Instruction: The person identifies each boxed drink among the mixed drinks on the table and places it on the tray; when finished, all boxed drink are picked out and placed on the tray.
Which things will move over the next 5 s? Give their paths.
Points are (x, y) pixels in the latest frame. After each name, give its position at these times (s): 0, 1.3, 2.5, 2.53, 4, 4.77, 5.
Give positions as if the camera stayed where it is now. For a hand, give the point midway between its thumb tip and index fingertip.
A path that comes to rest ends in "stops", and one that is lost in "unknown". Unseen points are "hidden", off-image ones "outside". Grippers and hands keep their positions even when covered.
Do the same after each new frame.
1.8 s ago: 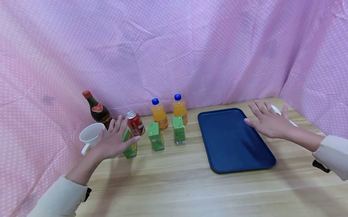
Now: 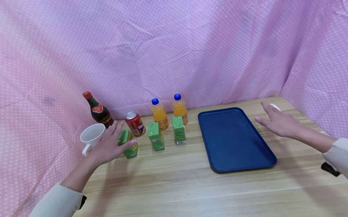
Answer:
green juice box: (128, 144) (128, 143) (118, 128) (118, 127) (168, 98) (190, 99) (198, 100)
left hand: (125, 131) (121, 138) (111, 124) (111, 123) (164, 91) (189, 92) (197, 94)
right hand: (260, 109) (261, 135) stops

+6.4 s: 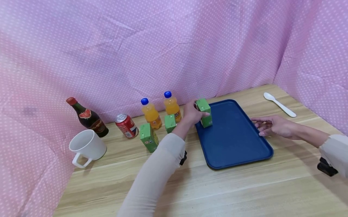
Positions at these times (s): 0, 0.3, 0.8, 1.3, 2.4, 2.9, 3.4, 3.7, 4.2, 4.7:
left hand: (204, 107) (205, 107) (203, 106) (202, 100) (156, 112) (142, 121) (145, 131) stops

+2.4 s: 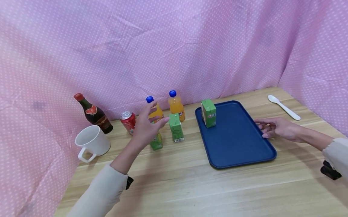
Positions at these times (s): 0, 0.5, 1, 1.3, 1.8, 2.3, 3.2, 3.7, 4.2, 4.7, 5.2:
green juice box: (156, 139) (156, 139) (153, 135) (153, 135) (153, 134) (154, 136) (155, 136) (152, 129) (150, 124) (148, 109) (169, 97)
left hand: (161, 110) (148, 119) (150, 129) (151, 131) (151, 131) (151, 131) (151, 131) (147, 126) (144, 120) (145, 105) (167, 91)

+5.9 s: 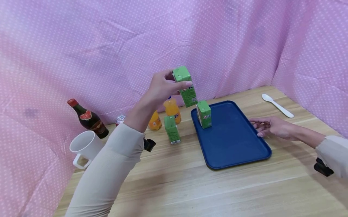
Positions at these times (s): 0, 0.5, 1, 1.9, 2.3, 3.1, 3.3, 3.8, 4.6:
green juice box: (185, 86) (206, 81) (220, 81) (225, 91) (225, 95) (229, 107) (230, 109) stops
left hand: (187, 79) (209, 73) (224, 74) (229, 86) (227, 90) (230, 101) (232, 103) (232, 104) (230, 94)

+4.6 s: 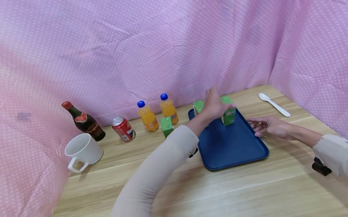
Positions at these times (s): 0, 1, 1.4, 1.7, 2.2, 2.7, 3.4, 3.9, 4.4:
green juice box: (167, 128) (167, 128) (167, 128) (167, 131) (166, 131) (167, 131) (171, 127) (184, 128) (199, 132)
left hand: (226, 94) (181, 110) (165, 118) (166, 122) (168, 125) (168, 125) (172, 121) (186, 122) (200, 124)

